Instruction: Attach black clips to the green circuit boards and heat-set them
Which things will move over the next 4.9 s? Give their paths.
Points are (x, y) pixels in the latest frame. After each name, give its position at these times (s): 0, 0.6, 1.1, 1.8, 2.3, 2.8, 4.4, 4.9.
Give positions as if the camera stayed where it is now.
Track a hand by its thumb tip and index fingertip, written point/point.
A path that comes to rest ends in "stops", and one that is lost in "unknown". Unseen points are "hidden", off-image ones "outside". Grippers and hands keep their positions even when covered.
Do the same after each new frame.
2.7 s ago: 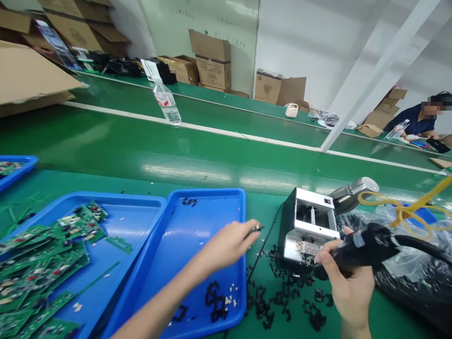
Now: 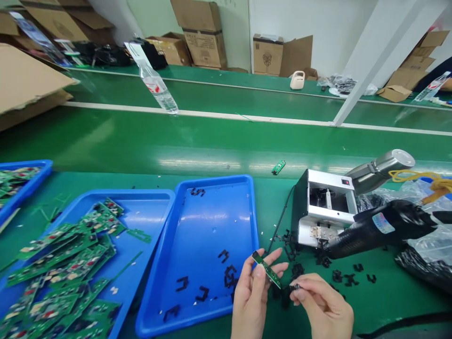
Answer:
black electric screwdriver: (378, 229) (378, 229) (378, 229) (378, 229) (378, 229) (419, 267) (426, 278) (446, 276)
green circuit board: (267, 269) (268, 275) (270, 279) (288, 297) (292, 293) (295, 290) (307, 251) (308, 250)
black plastic clip: (295, 287) (289, 281) (289, 279) (303, 283) (297, 283) (297, 268) hidden hidden
left hand: (260, 261)/(264, 251) (269, 263)/(262, 272) (274, 267)/(263, 278) (272, 303)/(272, 292) unknown
right hand: (298, 286)/(297, 288) (291, 289)/(287, 292) (290, 284)/(287, 292) (304, 282)/(309, 274) (315, 286)/(312, 280) (348, 246)/(368, 217) (348, 239)/(378, 234) (356, 234)/(391, 223)

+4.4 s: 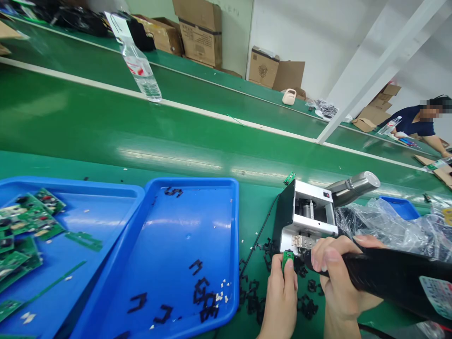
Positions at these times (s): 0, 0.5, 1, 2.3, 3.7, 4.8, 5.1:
black electric screwdriver: (392, 278) (403, 274) (394, 277) (402, 271) (349, 237) stops
green circuit board: hidden hidden hidden hidden (154, 270) (266, 287) (269, 291)
right hand: (330, 247)/(355, 243) (337, 243)/(365, 233) (331, 246)/(355, 242) (335, 247)/(360, 229) (202, 280)/(187, 266) (284, 282)/(277, 284) (283, 283)/(276, 285)

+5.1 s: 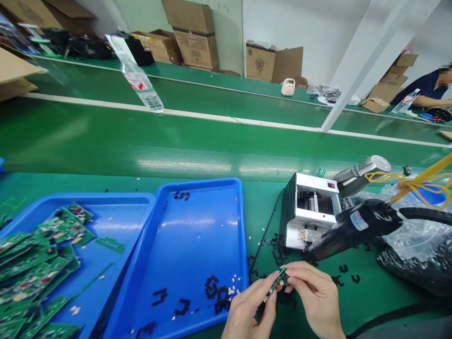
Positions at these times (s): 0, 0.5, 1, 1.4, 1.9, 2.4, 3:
black electric screwdriver: (355, 229) (355, 229) (355, 229) (354, 236) (419, 253) (388, 265) (399, 272)
green circuit board: (276, 284) (274, 310) (286, 313) (286, 303) (295, 265) stops
black plastic clip: (285, 274) (286, 294) (286, 290) (288, 280) (295, 245) stops
right hand: (290, 277)/(282, 279) (289, 286)/(284, 296) (299, 295)/(288, 296) (319, 255)/(321, 243) (362, 246)/(379, 212) (326, 235)/(344, 232) (342, 247)/(372, 226)

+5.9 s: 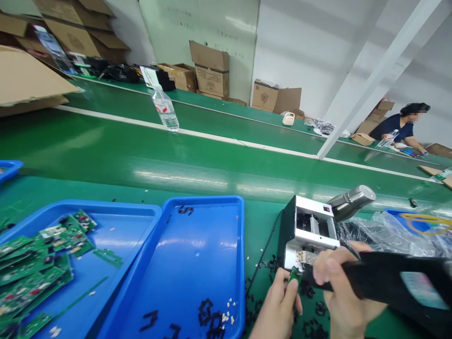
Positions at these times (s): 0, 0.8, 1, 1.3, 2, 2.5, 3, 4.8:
black electric screwdriver: (388, 280) (338, 266) stops
green circuit board: (294, 279) (268, 193) stops
green circuit board: hidden hidden hidden hidden outside (261, 299) (263, 309) outside
left hand: (296, 275)/(293, 288) (249, 212)/(247, 196) (166, 236)/(170, 225) (57, 281)/(50, 279) outside/(14, 269) (254, 280)/(250, 276) (260, 309)/(258, 309) (280, 330)/outside
right hand: (340, 257)/(359, 243) (283, 302)/(283, 290) unknown

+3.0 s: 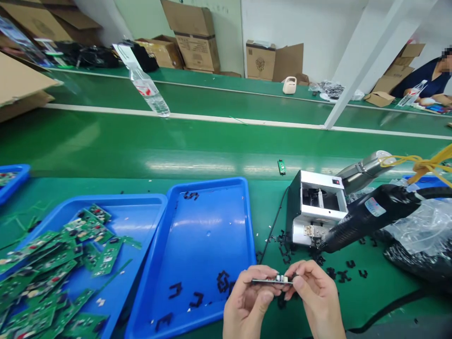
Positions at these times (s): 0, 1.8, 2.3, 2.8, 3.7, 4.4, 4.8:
black electric screwdriver: (369, 217) (369, 217) (369, 217) (417, 248) (411, 262) (403, 234) (414, 266)
green circuit board: (272, 281) (289, 321) (288, 298) (302, 258) (303, 247) stops
left hand: (268, 283)/(267, 281) (290, 299)/(301, 314) (296, 280)/(290, 291) (302, 246)/(305, 262) (303, 244)/(307, 258) stops
right hand: (297, 274)/(295, 279) (295, 301)/(286, 309) (353, 252)/(377, 240) (357, 239)/(382, 210) (341, 235)/(363, 230) (335, 221)/(355, 212) (354, 236)/(385, 227)

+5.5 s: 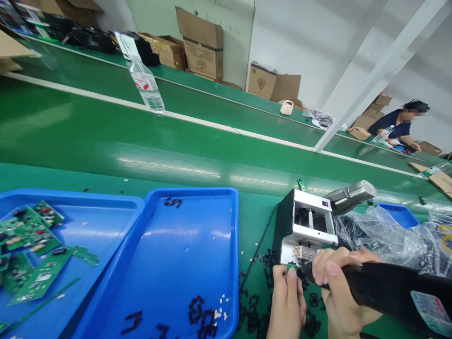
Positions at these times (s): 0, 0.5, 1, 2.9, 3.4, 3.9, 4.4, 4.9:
black electric screwdriver: (392, 290) (390, 268) (383, 280) (349, 244) stops
green circuit board: hidden hidden hidden hidden outside (179, 317) (188, 306) (193, 304)
black plastic clip: hidden hidden hidden hidden hidden (216, 310) (213, 300) (222, 311)
right hand: (328, 258)/(335, 273) (333, 247)/(352, 240) (328, 253)/(345, 248) (281, 299)/(288, 288) outside (218, 309)/(205, 309) (205, 312)/(211, 313) (230, 308)/(220, 317)

